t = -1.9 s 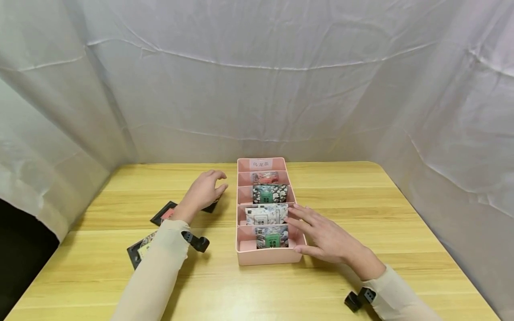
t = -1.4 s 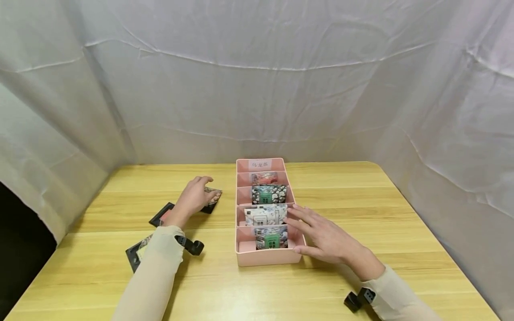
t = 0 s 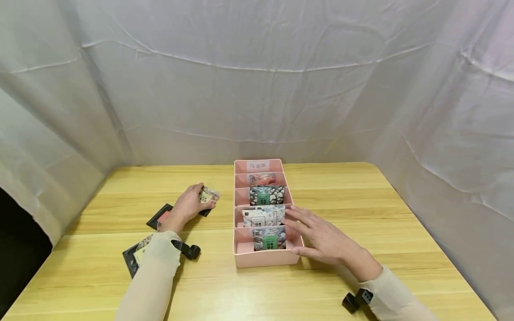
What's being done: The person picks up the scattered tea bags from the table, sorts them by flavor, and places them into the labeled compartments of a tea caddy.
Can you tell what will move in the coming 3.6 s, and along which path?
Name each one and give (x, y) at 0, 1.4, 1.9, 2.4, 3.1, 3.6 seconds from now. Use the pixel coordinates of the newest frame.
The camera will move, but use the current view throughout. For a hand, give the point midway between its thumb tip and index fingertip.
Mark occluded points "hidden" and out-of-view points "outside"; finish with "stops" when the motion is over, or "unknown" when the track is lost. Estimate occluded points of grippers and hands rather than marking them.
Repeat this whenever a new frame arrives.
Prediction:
yellow and black tea bag: (206, 200) (201, 202) (208, 196) (213, 188) (222, 175) hidden
left hand: (210, 193) (208, 185) (211, 182) (214, 176) (221, 164) unknown

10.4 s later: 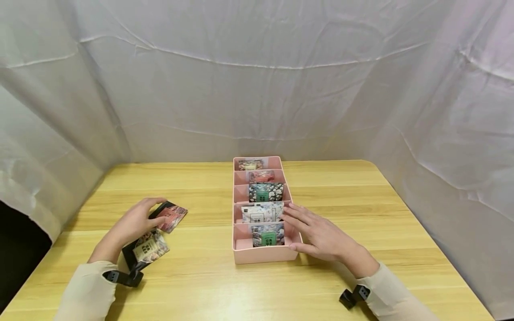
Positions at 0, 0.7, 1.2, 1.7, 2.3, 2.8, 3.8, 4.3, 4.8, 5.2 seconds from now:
red and black tea bag: (168, 217) (168, 217) (169, 218) (165, 222) (164, 219) (169, 210) (176, 204) (185, 197) (200, 189) (213, 185)
left hand: (169, 208) (174, 213) (176, 214) (171, 213) (169, 212) (167, 206) (174, 190) (183, 184) (198, 177) (210, 173)

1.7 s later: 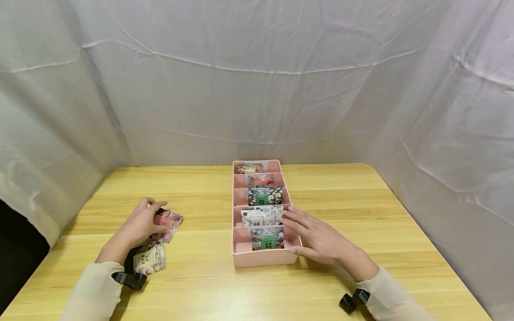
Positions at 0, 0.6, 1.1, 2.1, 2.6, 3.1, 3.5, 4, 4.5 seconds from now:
red and black tea bag: (165, 225) (164, 222) (169, 213) (176, 207) (185, 200) (200, 192) (213, 188) (226, 182) hidden
left hand: (171, 216) (169, 215) (167, 209) (174, 194) (183, 187) (198, 180) (209, 176) (221, 171) unknown

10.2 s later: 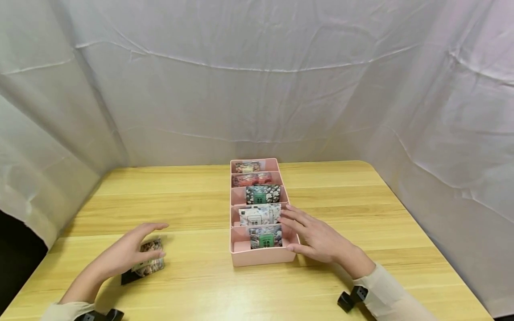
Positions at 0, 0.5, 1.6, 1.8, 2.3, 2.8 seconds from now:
yellow and black tea bag: (144, 262) (144, 261) (145, 258) (146, 256) (149, 257) (154, 257)
left hand: (169, 237) (164, 248) (149, 251) (151, 250) (158, 248) (162, 245)

